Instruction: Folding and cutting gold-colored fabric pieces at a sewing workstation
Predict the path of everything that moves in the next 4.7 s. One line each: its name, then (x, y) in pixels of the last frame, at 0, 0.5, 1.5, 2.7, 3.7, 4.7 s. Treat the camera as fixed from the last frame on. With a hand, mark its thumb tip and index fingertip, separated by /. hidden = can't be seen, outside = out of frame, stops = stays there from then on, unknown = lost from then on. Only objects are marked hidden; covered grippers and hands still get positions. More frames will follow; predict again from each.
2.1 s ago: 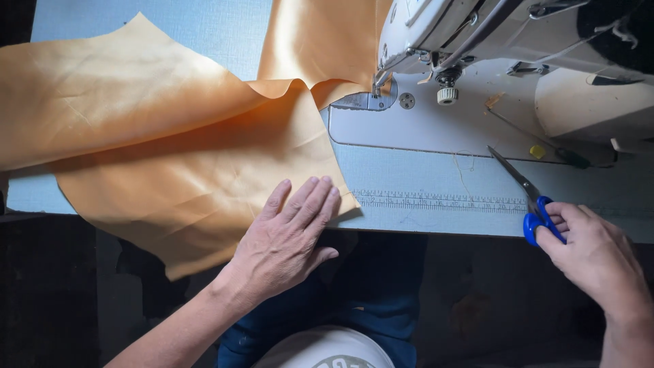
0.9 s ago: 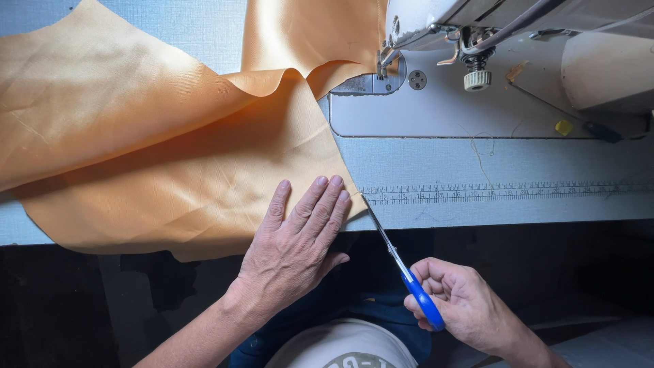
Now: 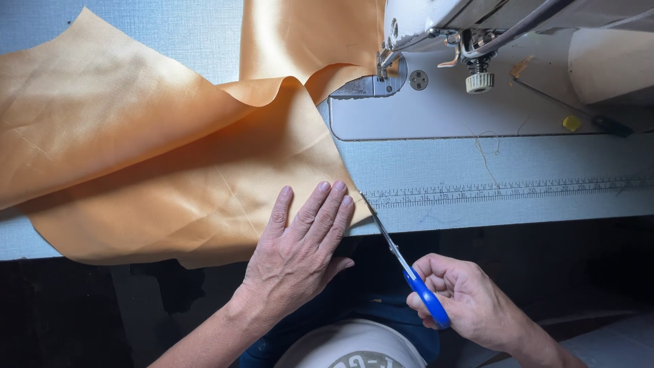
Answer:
blue-handled scissors: (403, 263) (502, 197) outside (552, 165) (416, 261) (419, 265)
gold satin fabric piece: (184, 143) (178, 151) (176, 271) (267, 223) (271, 244) (276, 239)
right hand: (407, 300)/(413, 297) (497, 245)/(498, 224) outside (567, 205)/(576, 173) (412, 288)/(421, 294) (415, 301)/(423, 305)

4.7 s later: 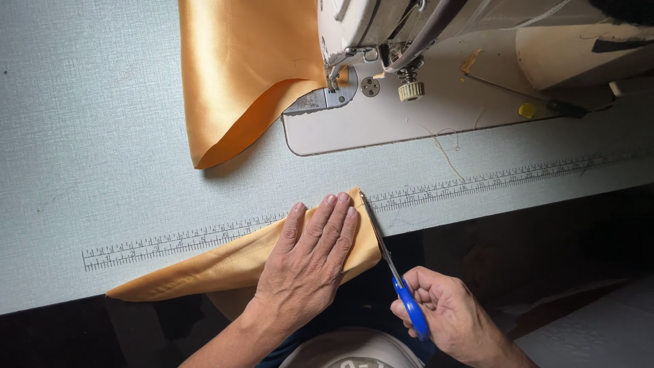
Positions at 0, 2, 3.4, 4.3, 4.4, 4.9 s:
blue-handled scissors: (393, 270) (526, 153) stops
gold satin fabric piece: (250, 261) outside outside (321, 303) (312, 322) (219, 362)
left hand: (338, 256)/(355, 213) outside outside (236, 270)/(222, 233) (218, 309)/(199, 265) (85, 317)/(52, 318)
right hand: (394, 306)/(402, 309) outside/(590, 292) (567, 319)/(562, 320) (364, 233)/(356, 241) (366, 255)/(358, 265) (210, 307)/(223, 300)

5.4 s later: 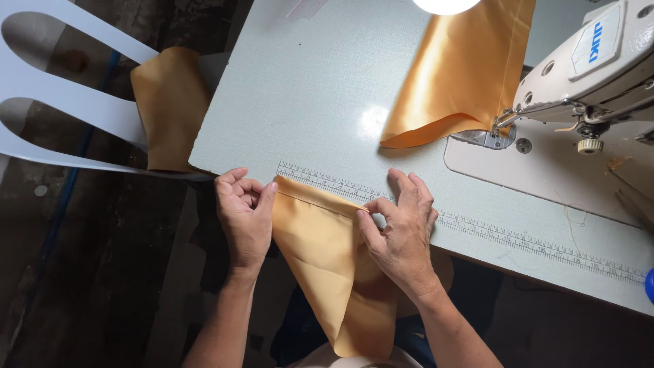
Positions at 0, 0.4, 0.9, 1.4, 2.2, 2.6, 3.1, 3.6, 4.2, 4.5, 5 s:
gold satin fabric piece: (335, 261) (332, 257) (332, 256) (331, 256) (331, 255) (330, 254) (331, 253) (332, 252) (341, 254) (428, 243) (446, 228)
left hand: (271, 184)/(244, 171) (273, 182)/(249, 167) (273, 182)/(249, 167) (273, 182)/(250, 167) (273, 183)/(251, 168) (272, 181)/(251, 169) (273, 182)/(251, 169) (273, 181)/(252, 169) (285, 182)/(265, 166) (434, 188)/(453, 177) (483, 209)/(500, 164)
right hand: (360, 215)/(368, 219) (361, 213)/(367, 217) (361, 206)/(363, 208) (358, 209)/(361, 210) (357, 209)/(361, 209) (355, 212)/(359, 211) (354, 215)/(361, 213) (357, 201)/(358, 205) (374, 204)/(377, 208) (483, 185)/(480, 190) (503, 148)/(502, 151)

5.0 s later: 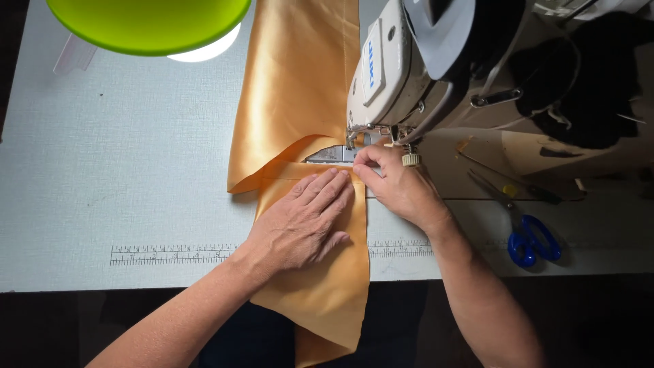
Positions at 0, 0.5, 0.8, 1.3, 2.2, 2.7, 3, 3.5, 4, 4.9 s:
gold satin fabric piece: (319, 268) (319, 256) (317, 257) (317, 253) (315, 255) (314, 253) (312, 249) (311, 245) (308, 248) (301, 222)
left hand: (349, 237)/(353, 186) (349, 222)/(352, 170) (347, 220)/(350, 167) (348, 212)/(347, 163) (348, 208)/(347, 162) (348, 209)/(348, 161) (348, 208)/(348, 160) (347, 200)/(349, 153) (347, 209)/(350, 162) (253, 316)/(242, 305)
right hand: (355, 166)/(357, 168) (355, 147)/(360, 149) (349, 141)/(358, 143) (356, 143)/(361, 140) (356, 142)/(367, 132) (356, 139)/(368, 124) (362, 139)/(368, 134) (557, 219)/(601, 190) (565, 218)/(595, 191) (354, 312)/(358, 329)

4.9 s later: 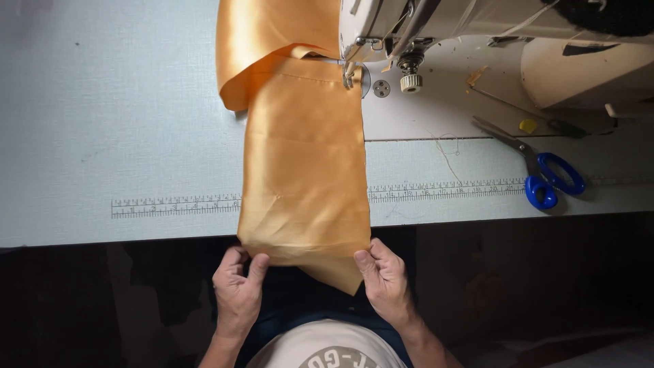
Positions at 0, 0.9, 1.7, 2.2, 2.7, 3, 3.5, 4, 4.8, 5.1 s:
blue-handled scissors: (535, 165) (535, 165) (535, 165) (519, 152) hidden hidden hidden (519, 106) (471, 118) (471, 118)
gold satin fabric piece: (305, 174) (303, 176) (303, 153) (310, 149) (310, 149) (310, 149) (310, 149) (310, 149) (310, 149) (309, 172)
gold satin fabric piece: (271, 31) (271, 31) (271, 31) outside outside outside (179, 28) (80, 282) (368, 280) (368, 280)
left hand: (260, 262)/(249, 253) (346, 270)/(349, 216) (338, 205)/(348, 154) outside outside outside outside (262, 343)/(243, 342) (281, 249)/(256, 235) (260, 257)/(252, 247)
right hand: (359, 255)/(364, 271) (355, 259)/(364, 274) (405, 218)/(407, 210) (511, 160)/(524, 146) (462, 60)/(464, 69) (440, 48)/(445, 52) (449, 72)/(460, 74) (436, 69)/(449, 69) (369, 241)/(386, 240) (369, 271)/(359, 283)

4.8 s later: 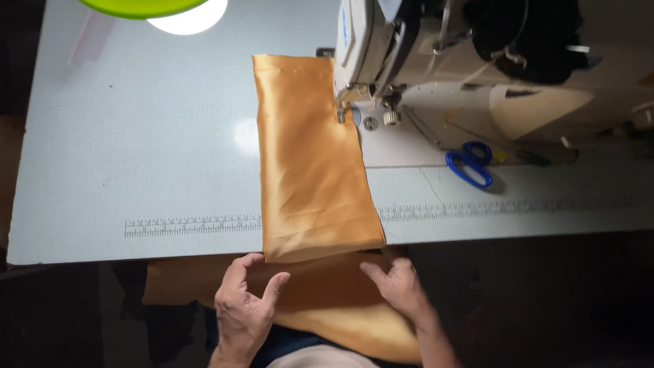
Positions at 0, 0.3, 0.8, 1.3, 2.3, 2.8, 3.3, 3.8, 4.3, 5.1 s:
gold satin fabric piece: (312, 169) (309, 198) (306, 227) (300, 211) (301, 157) (299, 137) (298, 163) (293, 136) stops
left hand: (281, 271)/(258, 259) (262, 279)/(253, 270) (253, 283)/(251, 262) (243, 271)/(246, 273) (334, 263)/(348, 211) (330, 212)/(347, 162) (329, 229)/(341, 196) (329, 217)/(341, 170) (325, 207)/(338, 189) (326, 207)/(334, 202)
right hand: (363, 266)/(380, 265) (364, 291)/(355, 304) (355, 292)/(337, 290) (349, 264)/(347, 275) (410, 223)/(400, 218) (415, 228)/(406, 227) (351, 268)/(366, 282) (376, 254)/(370, 258) (401, 254)/(396, 253) (349, 249)/(354, 223)

